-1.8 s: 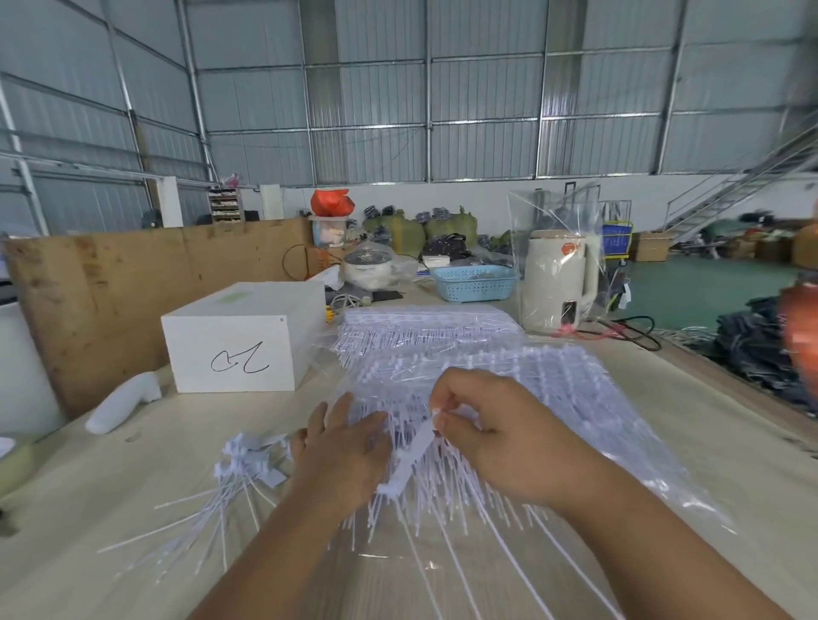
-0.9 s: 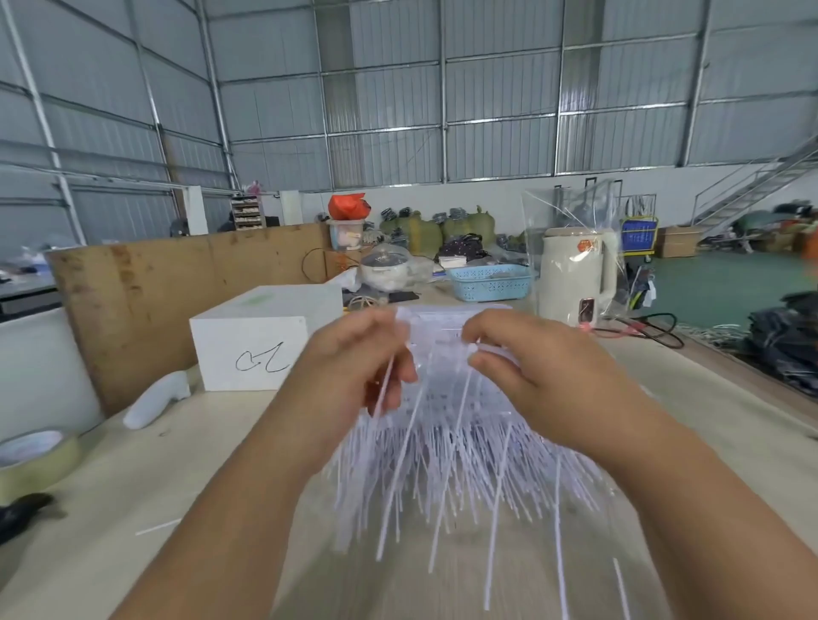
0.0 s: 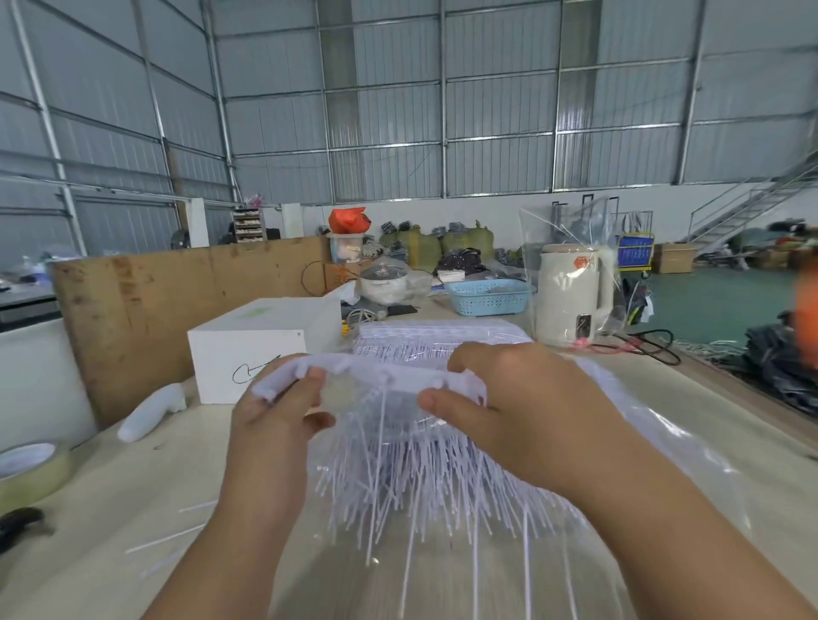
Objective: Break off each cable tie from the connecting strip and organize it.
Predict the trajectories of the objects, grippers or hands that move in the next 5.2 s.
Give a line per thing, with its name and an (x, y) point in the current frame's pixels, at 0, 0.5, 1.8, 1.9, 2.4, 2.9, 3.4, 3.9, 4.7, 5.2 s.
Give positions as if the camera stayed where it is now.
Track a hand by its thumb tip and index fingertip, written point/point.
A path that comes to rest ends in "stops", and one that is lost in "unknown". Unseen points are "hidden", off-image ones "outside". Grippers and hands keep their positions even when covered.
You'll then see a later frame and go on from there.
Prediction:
white cable tie strip: (428, 382) (441, 370) (454, 370) (449, 374) (448, 366) (443, 334) (447, 358) (450, 360) (468, 360) (414, 333)
left hand: (321, 368)/(342, 367) (320, 381)/(330, 369) (454, 343)/(462, 379) (448, 355)/(448, 385) (453, 354)/(440, 385) (426, 302)/(440, 332) (428, 354)/(445, 352) (450, 371)/(487, 355) (462, 339)/(489, 341) (398, 303)/(429, 303)
right hand: (421, 391)/(455, 387) (445, 372)/(455, 366) (456, 355)/(462, 386) (451, 364)/(462, 396) (453, 367)/(475, 383) (448, 325)/(456, 355) (443, 361)/(457, 343) (454, 361)/(493, 363) (475, 360)/(501, 383) (476, 296)/(503, 355)

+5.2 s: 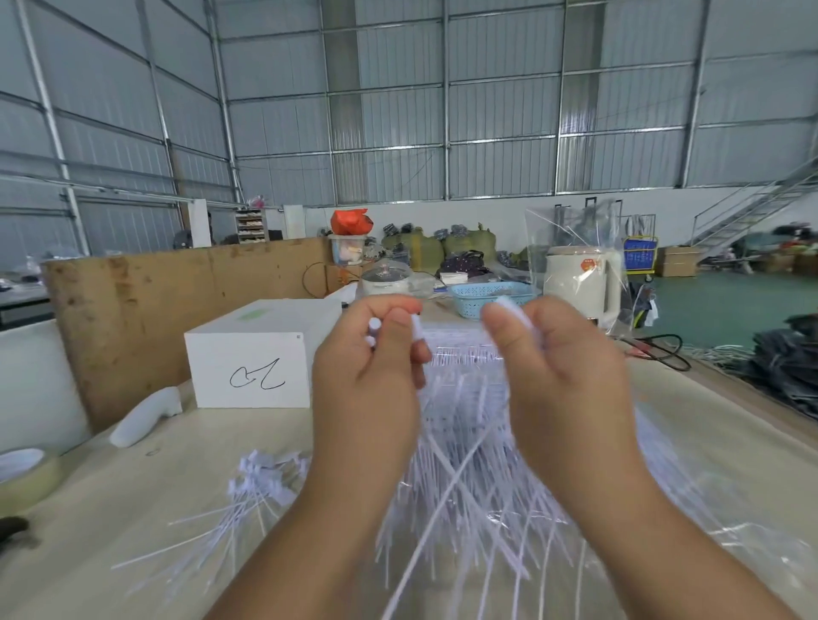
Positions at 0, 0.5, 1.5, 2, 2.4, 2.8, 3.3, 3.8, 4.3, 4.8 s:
white cable tie strip: (419, 339) (456, 357) (444, 369) (463, 373) (384, 333) (460, 366) (447, 371) (444, 378) (446, 352) (463, 345)
left hand: (402, 306)/(436, 307) (447, 373)/(494, 338) (483, 377)/(495, 372) (470, 356)/(481, 361) (414, 306)/(428, 313) (454, 355)/(476, 352) (490, 385)/(499, 370) (502, 395)/(495, 382) (435, 352)/(449, 338) (462, 334)/(459, 336)
right hand: (487, 299)/(516, 364) (458, 371)/(483, 345) (476, 346)/(479, 379) (463, 383)/(470, 395) (506, 300)/(508, 313) (480, 368)/(455, 286) (458, 364)/(447, 298) (474, 347)/(478, 389) (457, 356)/(485, 391) (461, 345)/(490, 381)

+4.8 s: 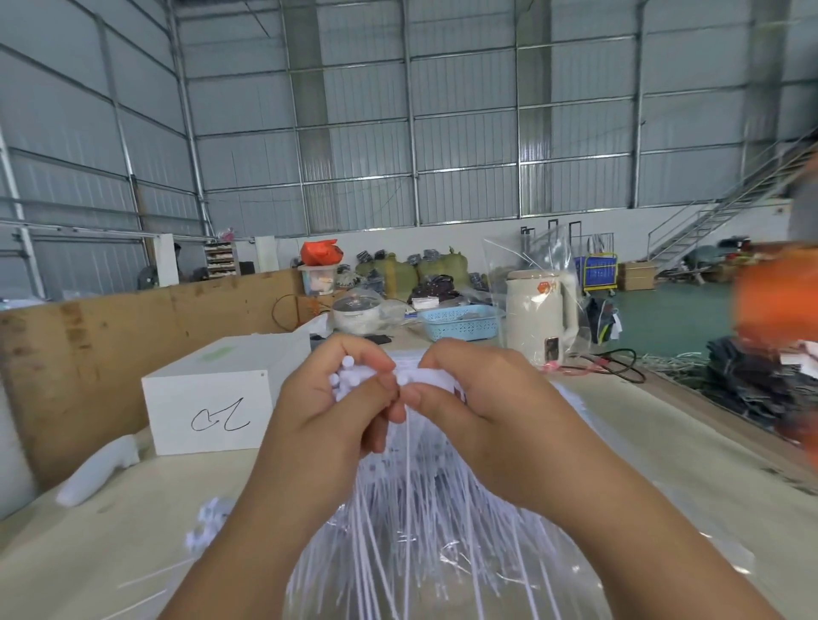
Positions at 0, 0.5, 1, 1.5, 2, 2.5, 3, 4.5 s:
white cable tie strip: (399, 384) (374, 373) (368, 369) (382, 386) (376, 399) (382, 399) (357, 377) (380, 401)
left hand: (400, 373)/(393, 376) (367, 364)/(339, 369) (372, 358)/(338, 379) (398, 381)/(393, 382) (418, 407)/(416, 388) (392, 409)/(405, 382) (378, 358)/(381, 349) (389, 378)/(379, 386)
right hand: (398, 384)/(423, 417) (385, 368)/(395, 387) (388, 366)/(388, 387) (408, 373)/(400, 346) (389, 399)/(386, 363) (393, 416)/(406, 434) (373, 389)/(380, 414) (405, 405)/(396, 322)

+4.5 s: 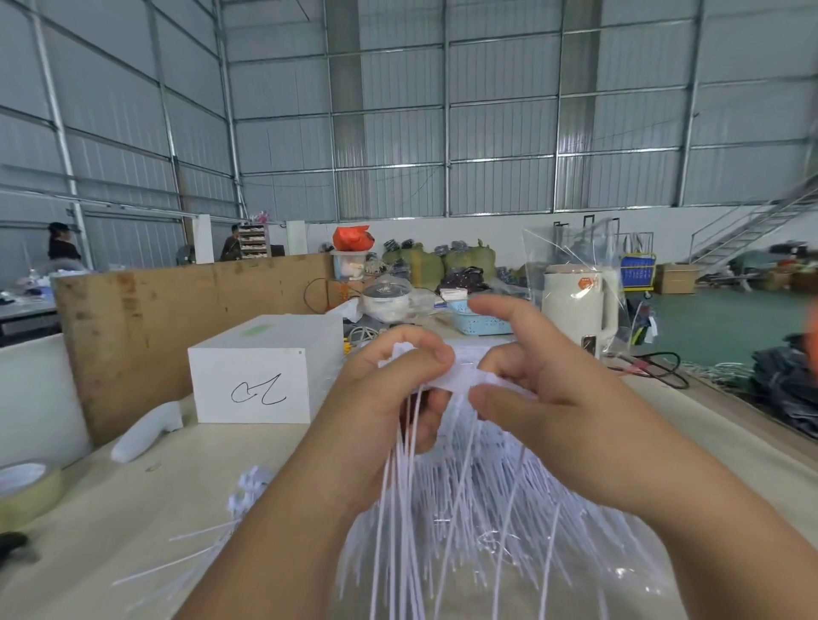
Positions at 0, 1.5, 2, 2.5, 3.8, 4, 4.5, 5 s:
white cable tie strip: (441, 381) (429, 363) (419, 354) (423, 371) (408, 377) (413, 377) (402, 364) (431, 377)
left hand: (452, 359)/(441, 366) (440, 354)/(411, 368) (423, 339)/(414, 345) (444, 341)/(434, 354) (447, 386)/(453, 383) (434, 383)/(439, 375) (441, 344)/(424, 352) (454, 347)/(444, 369)
right hand: (465, 388)/(459, 303) (450, 367)/(464, 410) (449, 346)/(480, 397) (450, 371)/(467, 396) (435, 381)/(475, 423) (463, 408)/(463, 426) (447, 374)/(439, 395) (449, 392)/(456, 317)

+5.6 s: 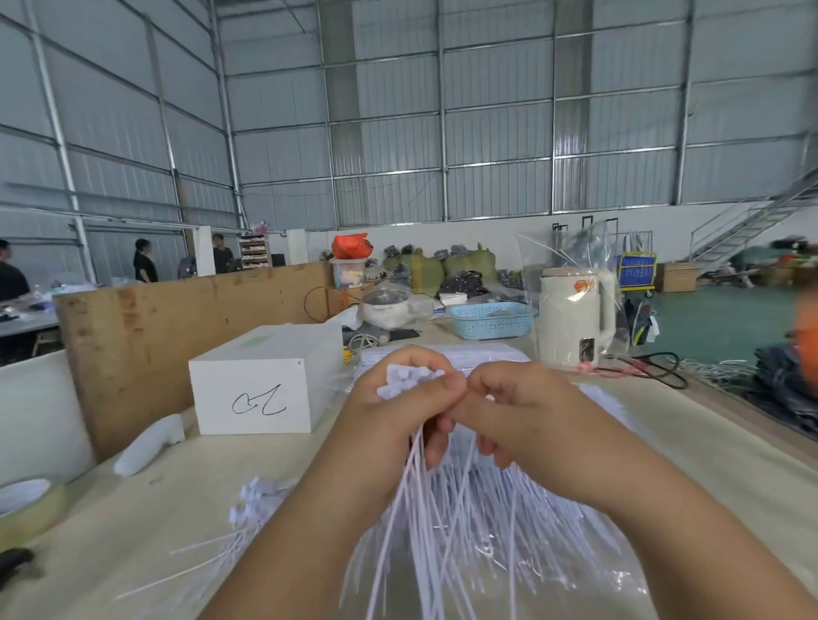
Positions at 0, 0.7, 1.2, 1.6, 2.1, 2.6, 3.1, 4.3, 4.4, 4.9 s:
white cable tie strip: (417, 386) (413, 416) (432, 485) (454, 495) (448, 502) (436, 499) (421, 483) (452, 553) (454, 515) (437, 504)
left hand: (458, 382)/(451, 385) (424, 390)/(420, 390) (465, 439)/(462, 441) (505, 508)/(497, 476) (481, 494)/(471, 475) (472, 475)/(453, 474) (450, 460)/(427, 456) (491, 523)/(492, 517) (505, 543)/(490, 507) (510, 554)/(420, 404)
right hand: (443, 398)/(459, 421) (432, 406)/(462, 442) (464, 474)/(486, 440) (476, 495)/(501, 481) (497, 504)/(523, 527) (472, 487)/(485, 520) (462, 478)/(461, 519) (438, 513)/(432, 478) (433, 524)/(424, 486) (442, 518)/(429, 504)

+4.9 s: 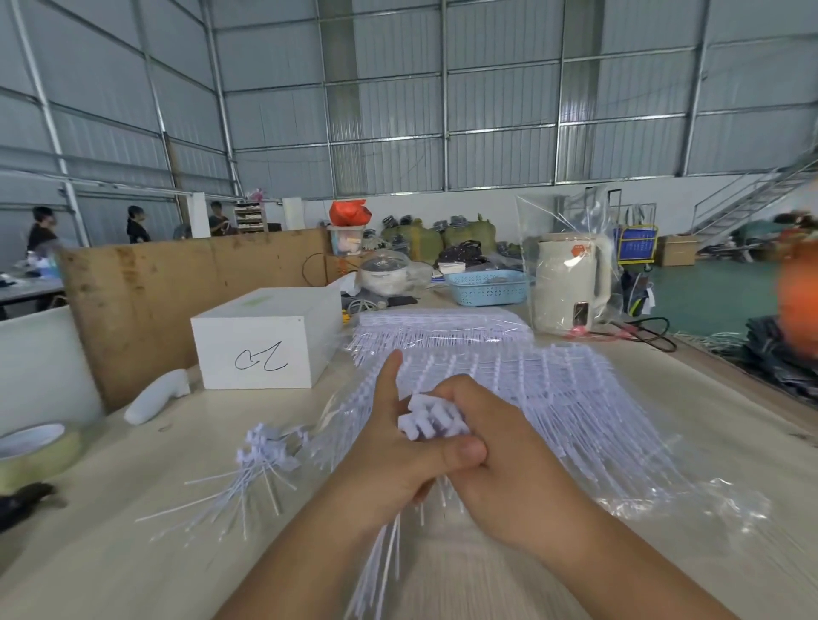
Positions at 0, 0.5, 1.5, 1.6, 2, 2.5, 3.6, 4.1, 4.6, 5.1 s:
white cable tie strip: (429, 424) (433, 369) (263, 426) (262, 428) (256, 431) (254, 452) stops
white cable tie strip: hidden hidden hidden hidden hidden hidden hidden (384, 427) (390, 448) (397, 441)
left hand: (495, 473)/(416, 348) (431, 417)/(425, 431) (252, 448)/(260, 441) (255, 465)/(269, 450) (270, 475)/(271, 452) (321, 468)/(329, 465) (361, 431)/(380, 426) (365, 426)/(383, 403) (367, 432)/(386, 408) (365, 449)/(375, 401)
right hand: (434, 444)/(423, 430) (424, 375)/(438, 366) (273, 442)/(260, 436) (271, 454)/(255, 469) (268, 456)/(265, 470) (321, 446)/(322, 459) (397, 424)/(383, 399) (382, 413)/(384, 421) (397, 430)/(402, 440) (409, 415)/(417, 431)

